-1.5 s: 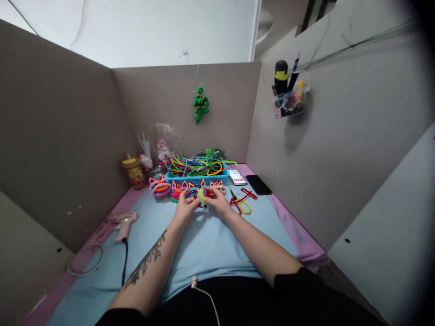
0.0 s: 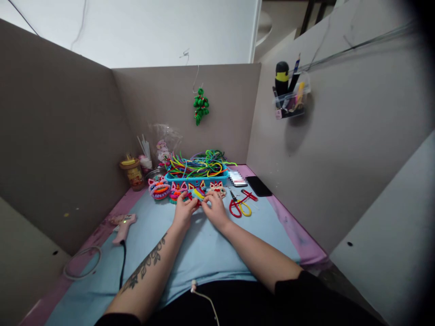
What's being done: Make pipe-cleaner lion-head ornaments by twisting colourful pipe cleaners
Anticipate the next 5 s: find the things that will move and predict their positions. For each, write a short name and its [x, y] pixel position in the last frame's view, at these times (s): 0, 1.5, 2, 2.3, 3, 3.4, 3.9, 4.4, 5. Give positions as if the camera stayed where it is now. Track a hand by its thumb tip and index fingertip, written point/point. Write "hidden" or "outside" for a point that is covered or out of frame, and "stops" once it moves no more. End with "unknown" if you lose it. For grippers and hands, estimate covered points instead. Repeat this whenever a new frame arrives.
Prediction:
multicoloured pipe-cleaner lion head: [198, 196] [199, 210] [198, 211] [198, 212] [197, 199] stops
left hand: [198, 198]/[188, 192] [199, 200]/[198, 198] [200, 202]/[196, 196] [200, 202]/[194, 196] [194, 197]/[188, 192] [197, 202]/[190, 195] stops
right hand: [204, 202]/[203, 204] [204, 211]/[198, 205] [202, 212]/[199, 208] [203, 213]/[200, 208] [203, 204]/[201, 199] [202, 202]/[201, 202] stops

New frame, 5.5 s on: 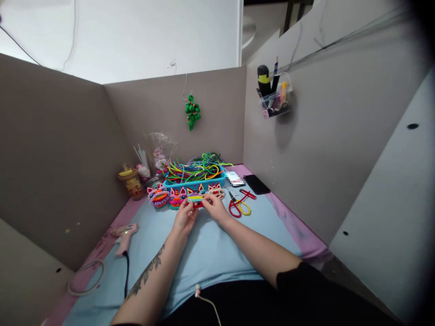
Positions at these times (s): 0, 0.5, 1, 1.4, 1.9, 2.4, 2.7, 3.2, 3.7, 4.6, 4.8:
right hand: [203, 200]/[203, 203] [202, 203]/[202, 205] [202, 206]/[198, 205] [202, 207]/[198, 208] [197, 216]/[191, 217] [204, 204]/[203, 204] [204, 203]/[205, 202] [203, 204]/[202, 203] stops

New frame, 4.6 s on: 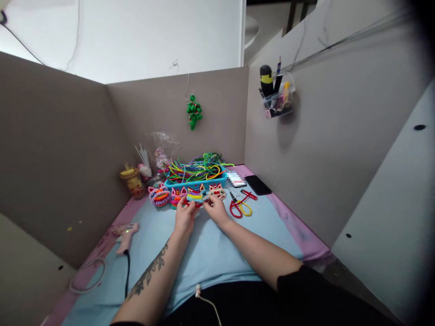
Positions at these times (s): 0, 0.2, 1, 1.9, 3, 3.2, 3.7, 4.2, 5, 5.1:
multicoloured pipe-cleaner lion head: [195, 199] [195, 200] [195, 199] [197, 201] [195, 210] [196, 212] [197, 211] [199, 213] [194, 206] [194, 206]
left hand: [195, 201]/[186, 196] [195, 201]/[186, 195] [197, 201]/[188, 197] [193, 198]/[192, 197] [200, 214]/[199, 199] [201, 214]/[201, 203] [198, 210]/[200, 205] [202, 212]/[203, 210] [198, 206]/[195, 196] [199, 208]/[195, 197]

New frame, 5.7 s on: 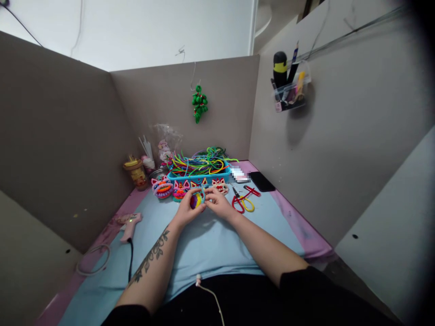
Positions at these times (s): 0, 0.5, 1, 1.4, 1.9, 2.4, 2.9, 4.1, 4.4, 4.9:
multicoloured pipe-cleaner lion head: [197, 199] [198, 205] [199, 202] [197, 199] [201, 201] [203, 206] stops
left hand: [204, 204]/[201, 191] [198, 195]/[198, 198] [197, 195]/[201, 192] [197, 196]/[197, 187] [198, 201]/[197, 192] [201, 202]/[205, 201] [204, 206]/[203, 208] [204, 201]/[201, 205] [202, 200]/[197, 204] [200, 199]/[198, 201]
right hand: [205, 203]/[204, 205] [203, 204]/[202, 207] [204, 202]/[203, 205] [204, 199]/[204, 190] [205, 197]/[206, 197] [205, 202]/[205, 203] [203, 202]/[202, 203] [202, 201]/[203, 206] [203, 201]/[202, 204] [204, 199]/[202, 199]

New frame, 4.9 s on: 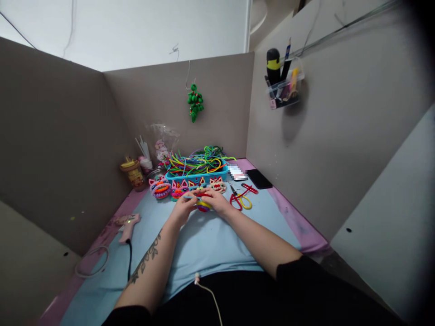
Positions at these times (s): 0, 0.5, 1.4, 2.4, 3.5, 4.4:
multicoloured pipe-cleaner lion head: [203, 203] [205, 203] [200, 196] [203, 202] [203, 202] [197, 193]
right hand: [201, 198]/[200, 198] [204, 196]/[201, 196] [203, 200]/[202, 193] [206, 194]/[206, 195] [204, 197]/[207, 199] [206, 193]/[207, 189]

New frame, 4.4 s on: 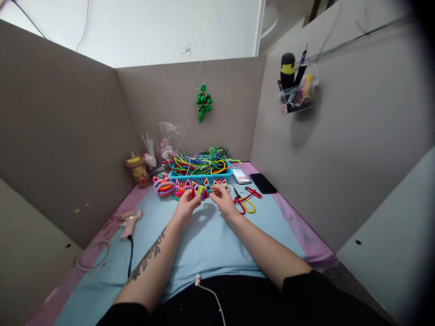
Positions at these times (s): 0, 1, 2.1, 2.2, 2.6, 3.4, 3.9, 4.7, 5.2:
multicoloured pipe-cleaner lion head: [201, 193] [203, 192] [207, 194] [208, 194] [207, 194] [207, 201] [207, 208] [202, 192] [203, 192]
left hand: [201, 195]/[199, 194] [199, 193]/[199, 194] [201, 194]/[202, 193] [203, 195]/[203, 194] [208, 199]/[203, 192] [208, 209]/[209, 195] [206, 214]/[210, 201] [203, 197]/[196, 192] [203, 196]/[199, 193]
right hand: [210, 194]/[211, 190] [206, 201]/[204, 205] [208, 196]/[208, 185] [207, 197]/[208, 186] [208, 195]/[210, 188] [211, 205]/[206, 196] [211, 213]/[209, 206] [205, 203]/[203, 202] [205, 203]/[204, 201]

